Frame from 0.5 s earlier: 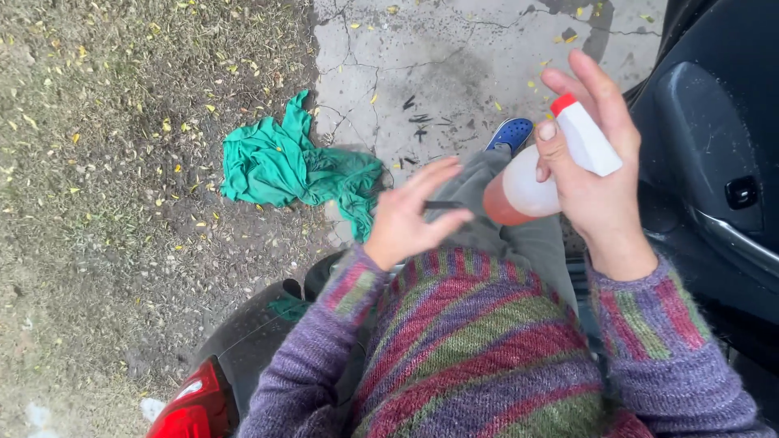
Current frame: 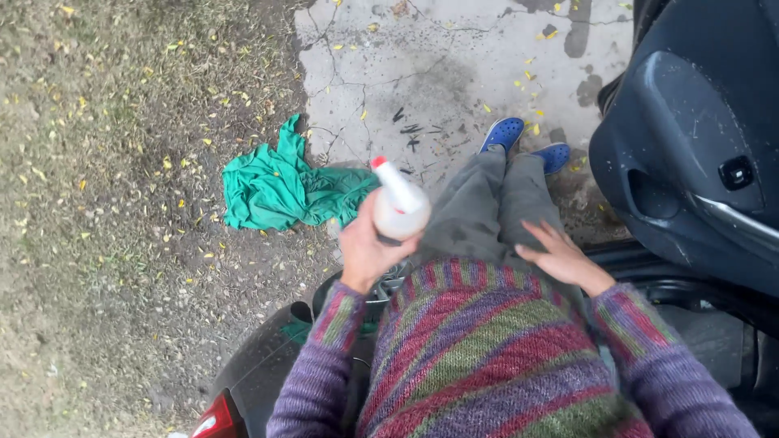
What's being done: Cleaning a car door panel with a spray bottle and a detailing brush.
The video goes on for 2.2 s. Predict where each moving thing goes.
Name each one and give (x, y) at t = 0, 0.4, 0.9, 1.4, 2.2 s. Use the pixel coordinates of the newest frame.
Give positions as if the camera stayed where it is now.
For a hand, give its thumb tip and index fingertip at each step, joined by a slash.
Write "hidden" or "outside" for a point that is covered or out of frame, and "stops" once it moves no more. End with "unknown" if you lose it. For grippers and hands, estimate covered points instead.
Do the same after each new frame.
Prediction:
white spray bottle with red nozzle: (399, 206) (414, 226) (596, 290) outside outside
black detailing brush: hidden hidden hidden (457, 219) (471, 190)
left hand: (421, 236)/(384, 188) (415, 246)/(399, 193) (557, 308)/(579, 236) (470, 205)/(482, 209) (477, 200)/(471, 190)
right hand: (518, 246)/(522, 218) (534, 252)/(554, 216) (635, 267)/(646, 261) unknown

